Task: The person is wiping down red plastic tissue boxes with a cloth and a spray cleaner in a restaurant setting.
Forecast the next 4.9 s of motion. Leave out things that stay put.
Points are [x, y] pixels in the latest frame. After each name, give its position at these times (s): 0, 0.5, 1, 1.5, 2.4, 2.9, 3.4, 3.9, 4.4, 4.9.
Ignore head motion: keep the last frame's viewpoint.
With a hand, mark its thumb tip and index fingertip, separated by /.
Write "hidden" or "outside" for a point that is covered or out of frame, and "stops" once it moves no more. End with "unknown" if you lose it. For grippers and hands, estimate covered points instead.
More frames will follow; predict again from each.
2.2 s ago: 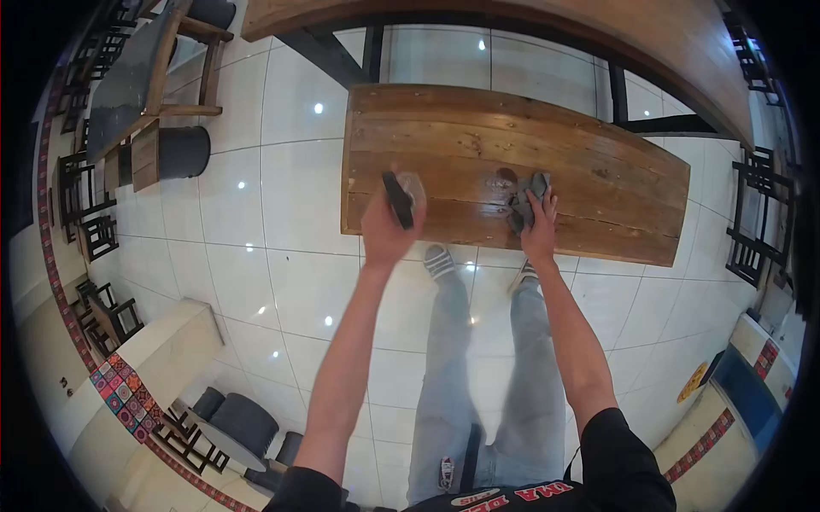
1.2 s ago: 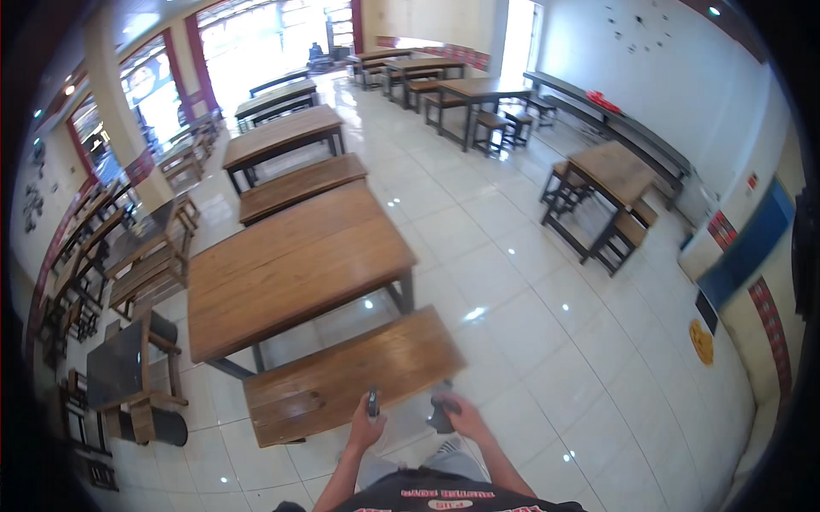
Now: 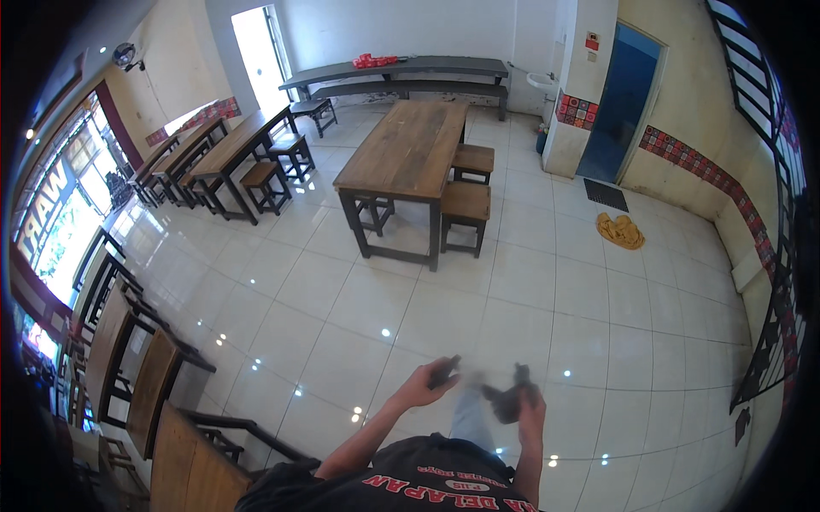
clear spray bottle with black trigger: [442, 375] [479, 231] [522, 156] [512, 127] [498, 80] [465, 68] [437, 64] [412, 55] [394, 53] [396, 50]
grey cleaning cloth: [510, 398] [533, 239] [558, 207] [562, 162] [525, 106] [486, 81] [451, 70] [425, 68] [408, 64] [413, 65]
left hand: [455, 380]/[454, 368] [485, 251]/[482, 250] [526, 173]/[523, 172] [514, 146]/[512, 145] [501, 89]/[498, 88] [465, 79]/[463, 79] [438, 74]/[435, 74] [414, 62]/[411, 62] [396, 62]/[394, 62] [401, 56]/[400, 56]
right hand: [522, 388]/[524, 381] [537, 229]/[536, 233] [563, 197]/[562, 201] [565, 155]/[564, 160] [527, 101]/[527, 104] [485, 77]/[484, 79] [450, 67]/[449, 69] [425, 65]/[425, 67] [408, 62]/[408, 64] [414, 63]/[416, 65]

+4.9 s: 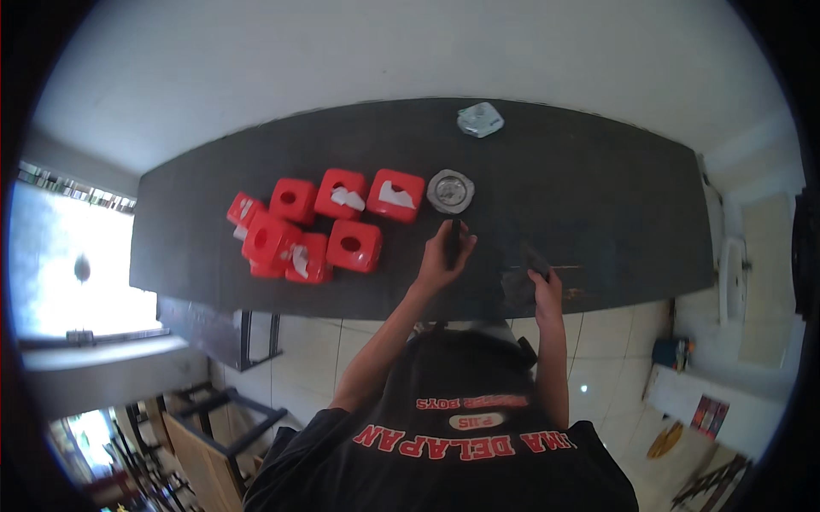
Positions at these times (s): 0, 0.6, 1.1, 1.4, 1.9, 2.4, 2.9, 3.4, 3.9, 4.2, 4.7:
clear spray bottle with black trigger: [454, 243] [444, 229] [452, 235] stops
grey cleaning cloth: [523, 279] [510, 280] [500, 270] [472, 285] [447, 291] [439, 316] [485, 316] [527, 292] [543, 261] [520, 274] [522, 273]
left hand: [472, 238]/[465, 230] [458, 237]/[437, 205] [458, 256]/[436, 227] [456, 289]/[445, 271] [432, 300]/[427, 285] [450, 302]/[448, 288] [486, 303]/[485, 291] [475, 275]/[471, 260] [469, 287]/[484, 277] [447, 309]/[459, 299] [446, 310]/[452, 303]
right hand: [530, 270]/[531, 262] [513, 270]/[515, 261] [504, 262]/[502, 254] [485, 271]/[479, 266] [460, 294]/[465, 291] [451, 316]/[460, 287] [501, 309]/[510, 277] [588, 276]/[583, 262] [591, 292]/[586, 280] [567, 311]/[566, 300] [566, 310]/[567, 303]

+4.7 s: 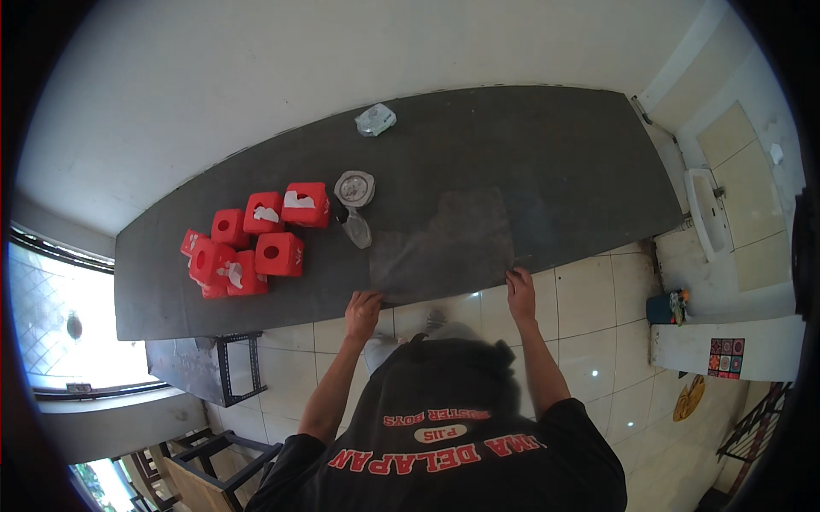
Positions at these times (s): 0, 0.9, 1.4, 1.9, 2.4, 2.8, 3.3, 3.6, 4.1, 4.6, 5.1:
grey cleaning cloth: [445, 252] [445, 259] [446, 258] [449, 253] [479, 175] [442, 226] [441, 261] [437, 247] [433, 236] [438, 231] [444, 247]
left hand: [376, 303]/[380, 296] [376, 311]/[377, 305] [385, 302]/[389, 291] [431, 244]/[431, 234] [417, 153]/[417, 144] [392, 273]/[400, 264] [397, 307]/[394, 301] [386, 241]/[388, 233] [411, 279]/[407, 266] [399, 246]/[399, 240] [403, 222]/[401, 215]
right hand: [507, 280]/[506, 273] [516, 289]/[523, 274] [507, 251]/[500, 249] [489, 221]/[478, 223] [539, 130]/[529, 128] [496, 265]/[486, 262] [492, 301]/[489, 295] [491, 226]/[491, 220] [475, 273]/[473, 263] [485, 236]/[483, 232] [487, 209]/[484, 204]

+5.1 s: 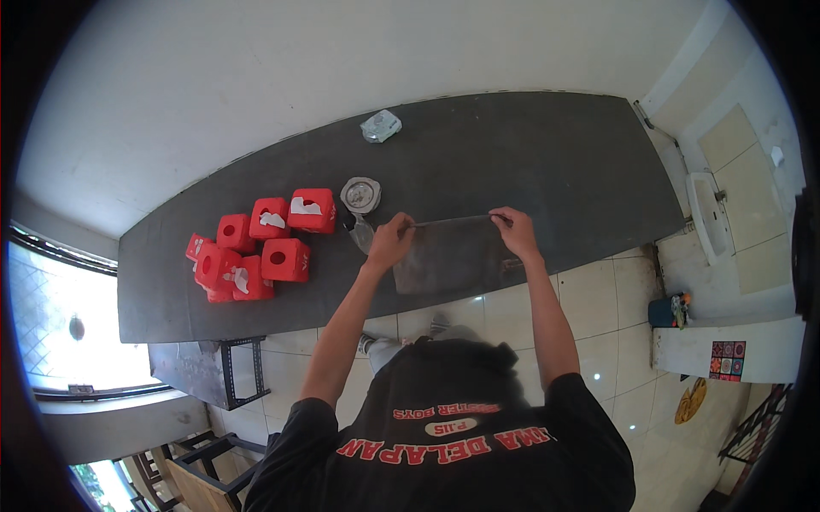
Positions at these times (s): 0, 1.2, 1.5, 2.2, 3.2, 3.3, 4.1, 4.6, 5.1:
grey cleaning cloth: [451, 253] [444, 262] [444, 263] [423, 265] [408, 287] [406, 285] [357, 307] [387, 308] [324, 252]
red plastic tissue box: [284, 260] [284, 260] [284, 260] [284, 260] [284, 260] [284, 260] [282, 260] [306, 267] [313, 282]
left hand: [411, 228]/[409, 222] [413, 301]/[412, 273] [403, 300]/[398, 272] [389, 296]/[381, 268] [393, 283]/[390, 259] [391, 281]/[387, 263] [302, 283]/[283, 264] [328, 289]/[298, 241] [330, 311]/[304, 263]
right hand: [494, 216]/[491, 211] [485, 254]/[495, 242] [490, 251]/[496, 246] [399, 276]/[398, 264] [412, 262]/[408, 259] [418, 252]/[407, 255] [350, 310]/[359, 303] [387, 300]/[396, 304] [337, 270]/[327, 249]

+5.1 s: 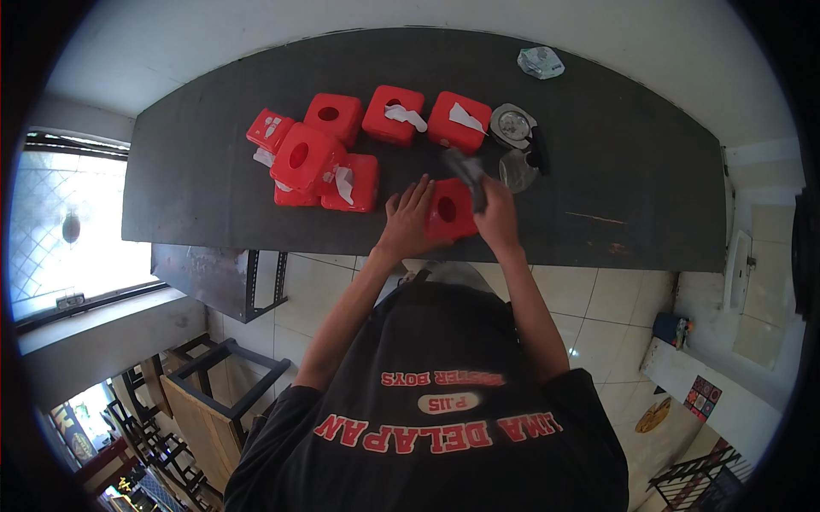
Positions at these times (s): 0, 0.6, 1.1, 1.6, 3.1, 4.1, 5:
grey cleaning cloth: [466, 177] [475, 242] [454, 211] [509, 206] [414, 202] [442, 226] [445, 239]
red plastic tissue box: [450, 210] [451, 211] [452, 212] [441, 203] [439, 194] [440, 200] [430, 208]
left hand: [449, 245]/[429, 181] [449, 244]/[438, 179] [449, 244]/[436, 180] [425, 233]/[407, 171] [435, 240]/[409, 194] [433, 232]/[410, 180] [425, 232]/[411, 176]
right hand: [475, 202]/[473, 175] [489, 247]/[489, 230] [472, 235]/[464, 206] [509, 213]/[514, 204] [430, 225]/[414, 205] [457, 249]/[444, 227] [466, 259]/[451, 233]

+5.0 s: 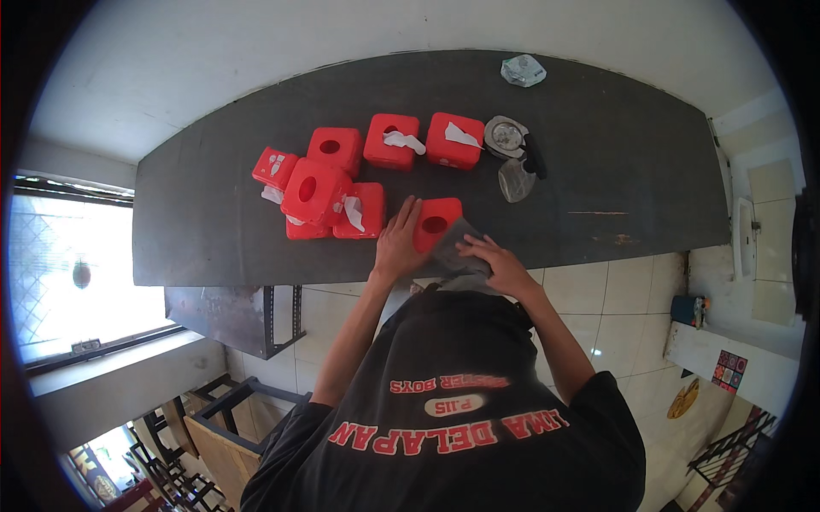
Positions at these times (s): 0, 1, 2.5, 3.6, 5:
grey cleaning cloth: [456, 255] [490, 249] [474, 231] [438, 233] [495, 211]
red plastic tissue box: [438, 227] [439, 230] [452, 233] [462, 229] [464, 232]
left hand: [436, 251]/[416, 199] [438, 248]/[429, 203] [450, 252]/[431, 209] [441, 253]/[433, 214] [458, 256]/[443, 203]
right hand: [479, 272]/[461, 248] [494, 243]/[498, 232] [483, 261]/[465, 237] [461, 260]/[434, 233] [502, 220]/[500, 202]

